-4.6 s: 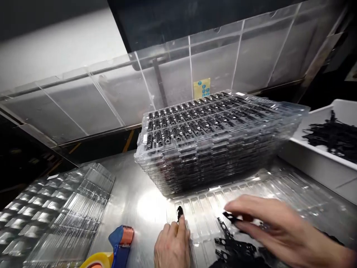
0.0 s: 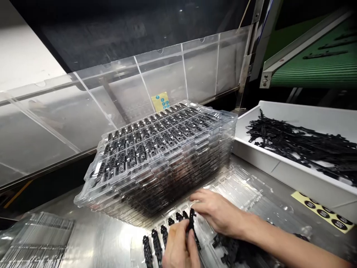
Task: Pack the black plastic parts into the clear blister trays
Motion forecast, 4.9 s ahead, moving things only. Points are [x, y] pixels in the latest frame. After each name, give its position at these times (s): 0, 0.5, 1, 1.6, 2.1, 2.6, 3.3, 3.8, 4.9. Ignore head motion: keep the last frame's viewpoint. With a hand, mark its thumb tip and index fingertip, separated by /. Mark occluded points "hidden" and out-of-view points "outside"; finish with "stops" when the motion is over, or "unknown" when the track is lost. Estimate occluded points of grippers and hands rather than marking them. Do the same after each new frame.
black plastic part: hidden [227, 223] [225, 203] [207, 208] [208, 205] stops
black plastic part: hidden hidden hidden hidden hidden [266, 235] [233, 204] [240, 197] [240, 197]
black plastic part: hidden hidden hidden hidden [248, 211] [292, 201] [246, 194] [244, 182] [270, 187]
right hand: [199, 213]/[198, 221] [233, 221]/[233, 229] [222, 203]/[211, 204] [209, 209]/[201, 200] [244, 210]/[241, 209] [269, 206]/[263, 209] [244, 204]/[233, 211] [242, 208]/[224, 194] [276, 208]/[271, 206]

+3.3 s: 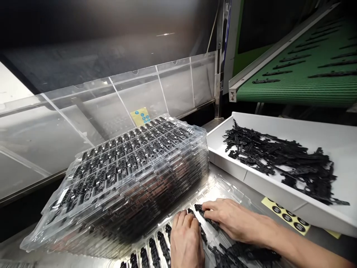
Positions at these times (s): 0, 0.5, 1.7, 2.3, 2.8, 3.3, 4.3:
black plastic part: [197, 224] [206, 218] stops
black plastic part: [205, 214] [204, 201] [219, 207] stops
black plastic part: hidden hidden [216, 252] [210, 201] [210, 197] [207, 208] [207, 208]
black plastic part: hidden hidden [260, 233] [224, 193] [219, 193] [215, 203] [215, 203]
left hand: [195, 227]/[200, 225] [197, 224]/[201, 225] [204, 229]/[203, 229] [200, 208]/[202, 203] [217, 212]/[221, 213] [219, 219]/[223, 220] [237, 224]/[241, 226]
right hand: [218, 218]/[208, 227] [215, 223]/[200, 209] [242, 220]/[240, 217] [226, 194]/[227, 200] [228, 204]/[220, 202] [237, 215]/[231, 216] [228, 194]/[225, 195]

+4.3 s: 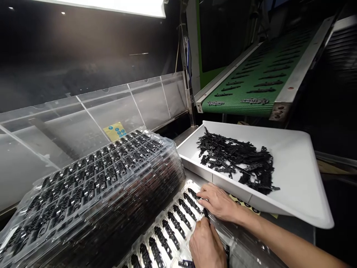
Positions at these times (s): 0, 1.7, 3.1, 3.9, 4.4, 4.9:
black plastic part: [205, 214] [187, 201] stops
black plastic part: hidden [195, 256] [201, 257] outside stops
black plastic part: hidden hidden outside [194, 260] [186, 252] [191, 267]
black plastic part: hidden hidden hidden [179, 265] outside outside
left hand: [207, 226]/[212, 226] [189, 262]/[195, 256] [186, 248]/[193, 242] outside/[179, 259] outside/[182, 262] unknown
right hand: [199, 198]/[198, 200] [215, 210]/[214, 215] [220, 263]/[215, 262] [194, 252]/[196, 264] [194, 251]/[193, 260] outside

